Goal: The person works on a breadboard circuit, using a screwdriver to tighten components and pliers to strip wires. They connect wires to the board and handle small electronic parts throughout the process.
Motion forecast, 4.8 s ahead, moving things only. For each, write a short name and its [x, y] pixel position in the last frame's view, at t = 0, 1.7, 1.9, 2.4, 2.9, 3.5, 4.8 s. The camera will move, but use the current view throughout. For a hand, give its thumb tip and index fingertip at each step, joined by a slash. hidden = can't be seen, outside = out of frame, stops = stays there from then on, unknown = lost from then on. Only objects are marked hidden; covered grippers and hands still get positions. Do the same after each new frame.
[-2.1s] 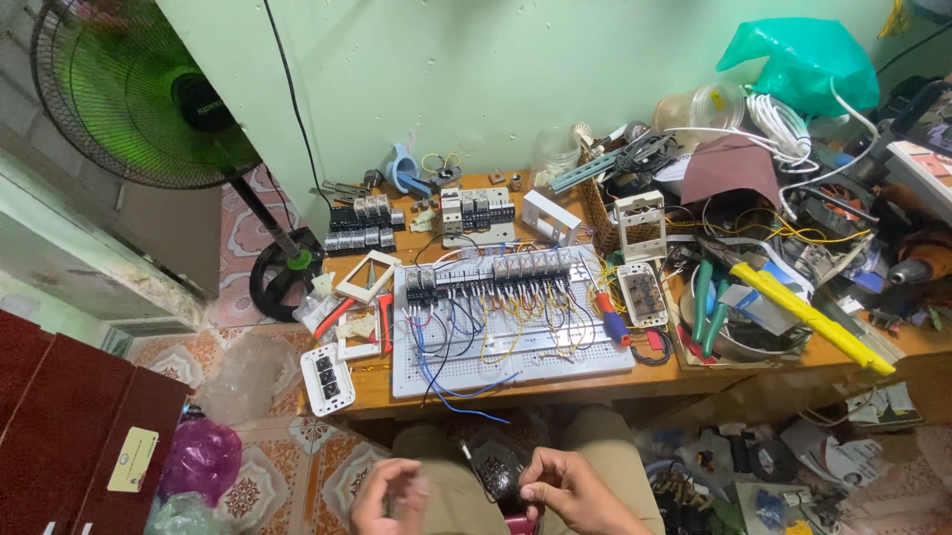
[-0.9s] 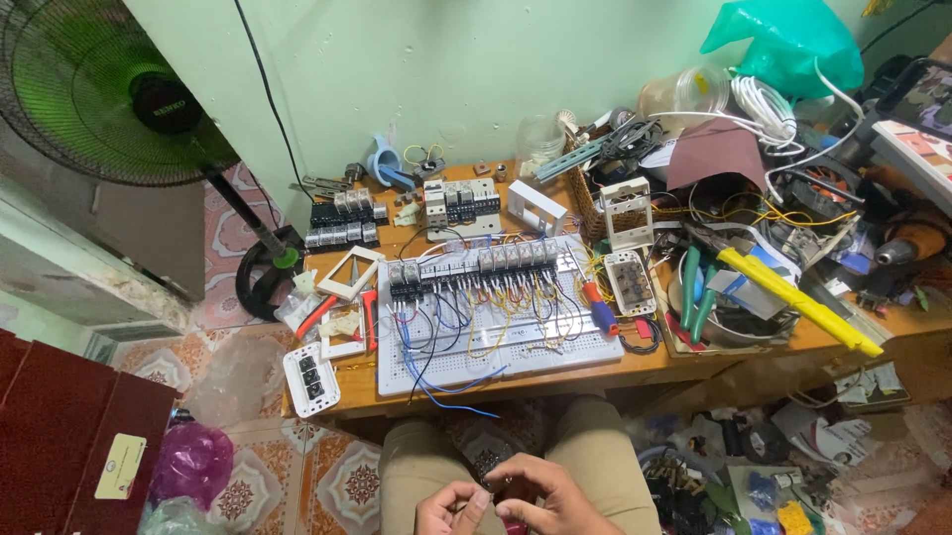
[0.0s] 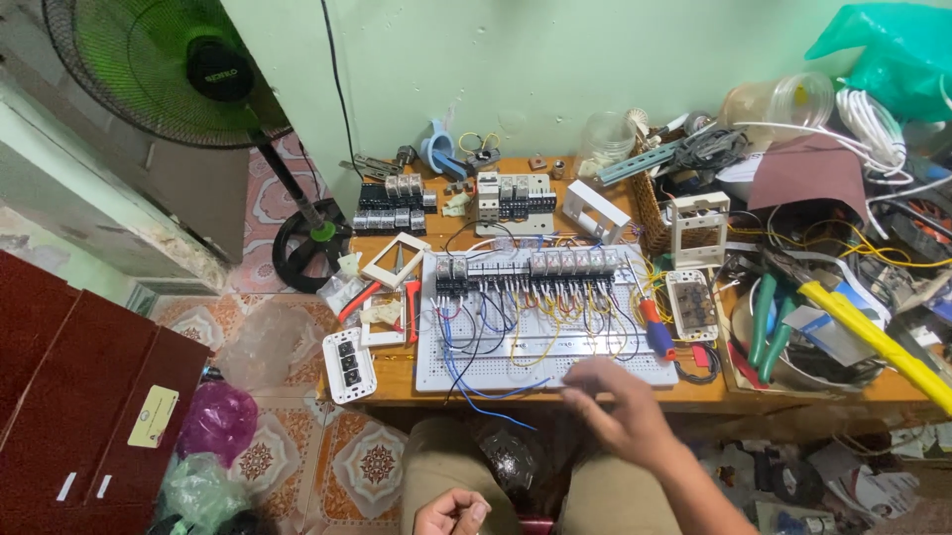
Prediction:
short black wire: hidden hidden hidden [470, 478] [519, 472] [511, 473] [498, 417]
thin white sleeve tube: [521, 241] hidden [478, 204] [566, 248] [568, 378] [545, 439] [558, 424]
left hand: [484, 504]/[488, 512] [458, 484]/[458, 486] [452, 477]/[456, 479] [467, 471]/[482, 461] [518, 479]/[531, 466] [514, 483]/[525, 473] [521, 408]/[524, 402]
right hand: [565, 393]/[563, 384] [464, 226]/[464, 233] [482, 186]/[480, 193] [586, 205]/[582, 201] [609, 368]/[599, 364] [562, 444]/[559, 444] [577, 428]/[578, 416]

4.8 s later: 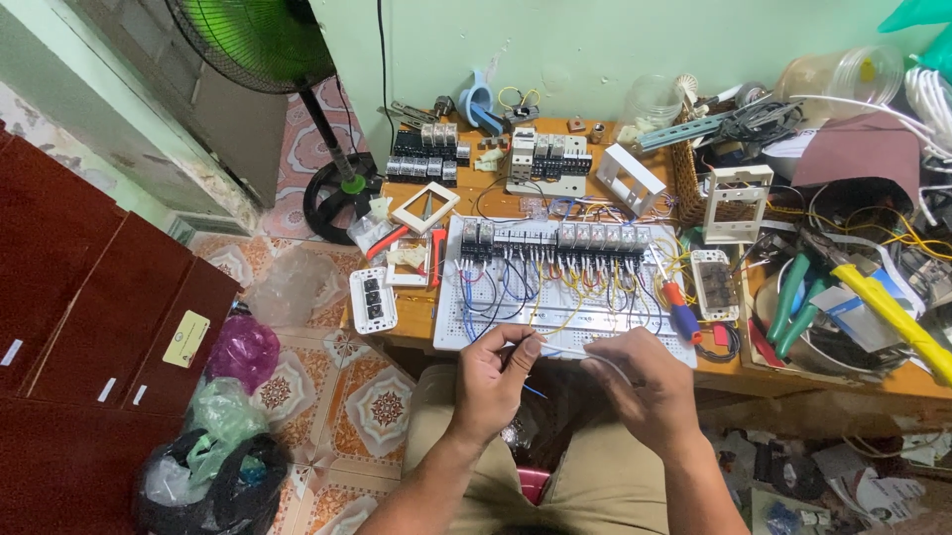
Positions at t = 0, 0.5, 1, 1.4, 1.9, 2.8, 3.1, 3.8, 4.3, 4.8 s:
short black wire: [513, 348] [507, 357] [531, 352] [557, 362] [559, 373] [536, 376] [531, 366] [527, 374] [478, 354] [475, 365]
thin white sleeve tube: [571, 354] [648, 354] [610, 432] [625, 444] [579, 369] hidden hidden [554, 371] [626, 183] [602, 136]
left hand: [536, 341]/[539, 338] [522, 350]/[526, 351] [557, 362]/[558, 347] [577, 359]/[575, 366] [566, 371]/[566, 363] [537, 366]/[545, 374] [539, 370]/[541, 365] [533, 379]/[535, 370] [476, 363]/[493, 349] [477, 373]/[494, 368]
right hand: [588, 364]/[590, 353] [658, 362]/[663, 351] [600, 376]/[586, 361] [592, 384]/[573, 385] [579, 373]/[573, 375] [550, 388]/[545, 378] [547, 380]/[542, 366] [560, 374]/[553, 366] [621, 223]/[618, 223] [583, 177]/[587, 181]

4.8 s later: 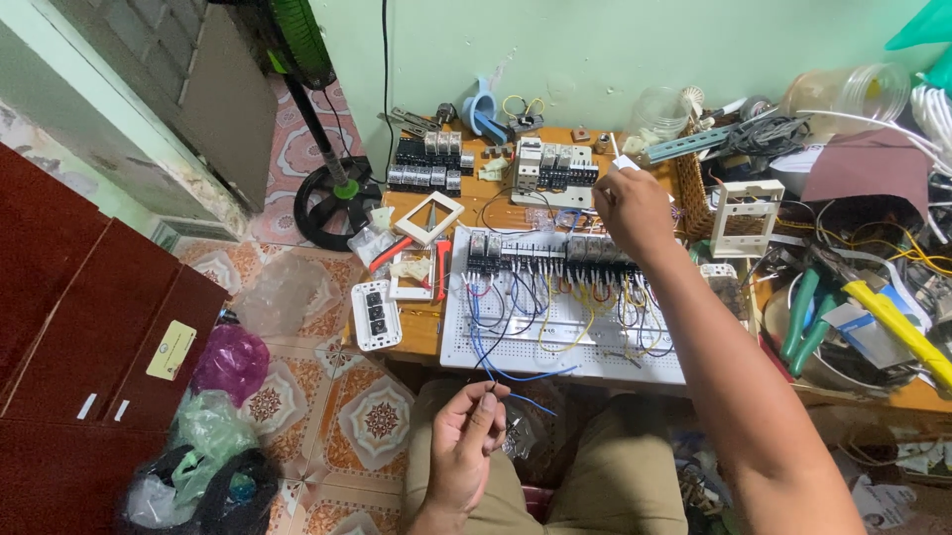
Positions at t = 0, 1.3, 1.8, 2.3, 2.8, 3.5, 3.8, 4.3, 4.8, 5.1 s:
short black wire: [489, 389] [546, 411] [546, 414] [543, 414] [542, 414] [538, 422] [531, 421] [531, 433] [530, 433] [525, 440]
thin white sleeve tube: [616, 152] [610, 216] stops
left hand: [492, 399]/[508, 392] [539, 411]/[545, 400] [541, 420]/[547, 405] [541, 424]/[547, 411] [539, 424]/[543, 417] [531, 425]/[537, 432] [527, 425]/[532, 436] [539, 437]/[533, 433] [524, 434]/[526, 435] [522, 434]/[525, 437]
right hand: [595, 192]/[598, 196] [563, 403]/[556, 402] [558, 412]/[558, 409] [556, 418]/[555, 409] [552, 419]/[553, 412] [546, 425]/[548, 422] [539, 433]/[538, 412] [545, 433]/[550, 426] [541, 434]/[552, 431] [530, 443]/[545, 437]

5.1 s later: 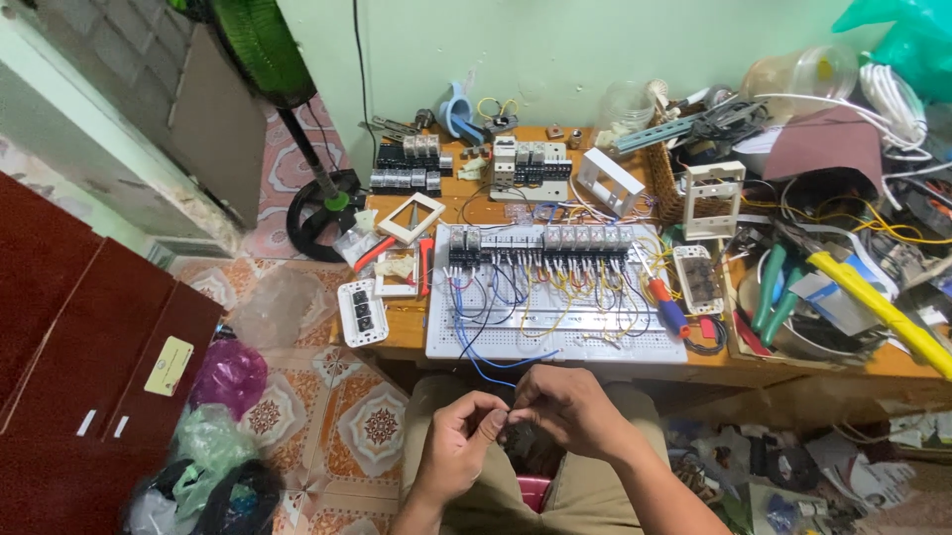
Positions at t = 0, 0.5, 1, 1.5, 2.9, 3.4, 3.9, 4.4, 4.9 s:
short black wire: [506, 416] [472, 415] [438, 430] [437, 472] [467, 460] [447, 477] [383, 464] [401, 473] [388, 474]
white switch faceplate frame: [411, 217] [411, 217] [411, 217] [411, 217] [411, 217] [411, 217] [375, 218] [366, 209] [227, 173]
left hand: [503, 411]/[507, 416] [472, 415]/[474, 417] [434, 417]/[440, 416] [432, 433]/[438, 432] [448, 411]/[460, 417] [427, 424]/[436, 432] [357, 426]/[369, 432] [377, 428]/[389, 435] [370, 437]/[382, 443]
right hand: [509, 417]/[524, 412] [478, 406]/[487, 412] [547, 332]/[549, 337] [579, 315]/[581, 318] [602, 341]/[604, 341] [428, 274]/[431, 270] [387, 241]/[384, 217] [421, 225]/[425, 217] [372, 240]/[364, 221]

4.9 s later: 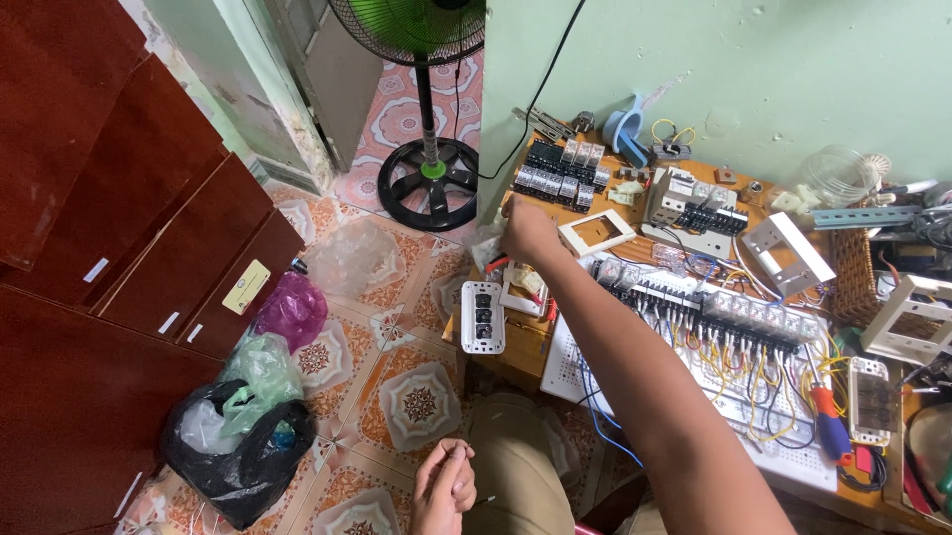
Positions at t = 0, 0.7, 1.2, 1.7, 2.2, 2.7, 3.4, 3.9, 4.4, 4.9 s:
small clear bag of terminals: [491, 247] [534, 195] [550, 213] [551, 203] [550, 201] [548, 197] [528, 213] [534, 211] [545, 203] [548, 202]
right hand: [511, 241]/[506, 217] [558, 192]/[557, 189] [565, 197]/[551, 193] [542, 215]/[561, 222] [545, 213]/[557, 217] [550, 202]/[555, 215] [539, 226]/[540, 228] [537, 223]/[545, 229] [554, 227]/[546, 222] [553, 204]/[563, 201]

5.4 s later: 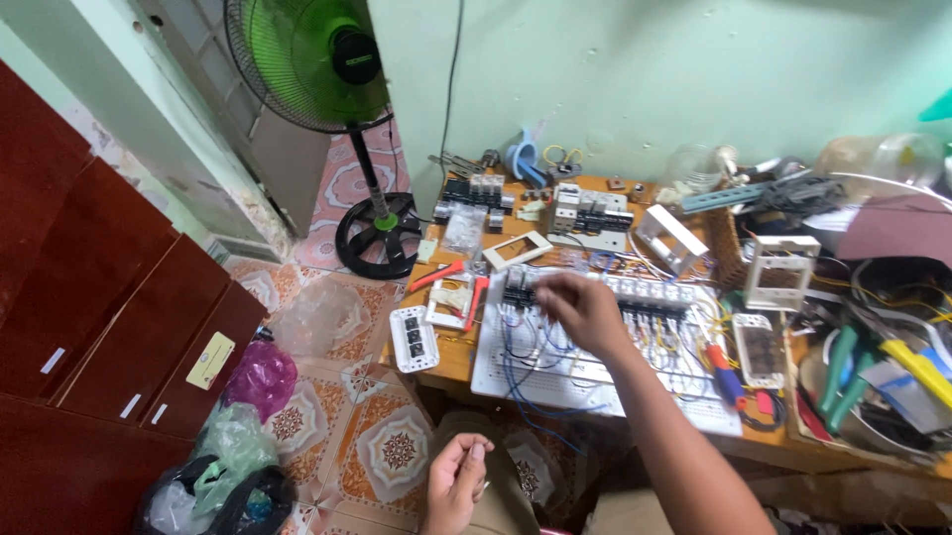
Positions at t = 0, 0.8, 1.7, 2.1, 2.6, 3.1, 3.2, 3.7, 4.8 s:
short black wire: [479, 487] [664, 487] [662, 434] [654, 432] [650, 429] [647, 426] [646, 427] [653, 431] [596, 344]
yellow-handled crimping pliers: [913, 366] [913, 366] [913, 366] [913, 366] [913, 366] [913, 366] [913, 366] [913, 366] outside
left hand: [480, 450]/[492, 452] [664, 484]/[670, 481] [671, 434]/[679, 427] [666, 438]/[678, 430] [663, 435]/[674, 430] [663, 433]/[670, 427] [665, 432]/[670, 427] [656, 445]/[670, 426] [601, 352]/[607, 333]
right hand: [540, 295]/[535, 290] [681, 473]/[676, 460] [693, 441]/[689, 427] [688, 439]/[684, 428] [686, 440]/[680, 427] [680, 437]/[676, 427] [679, 437]/[675, 429] [670, 441]/[664, 441] [941, 418]/outside

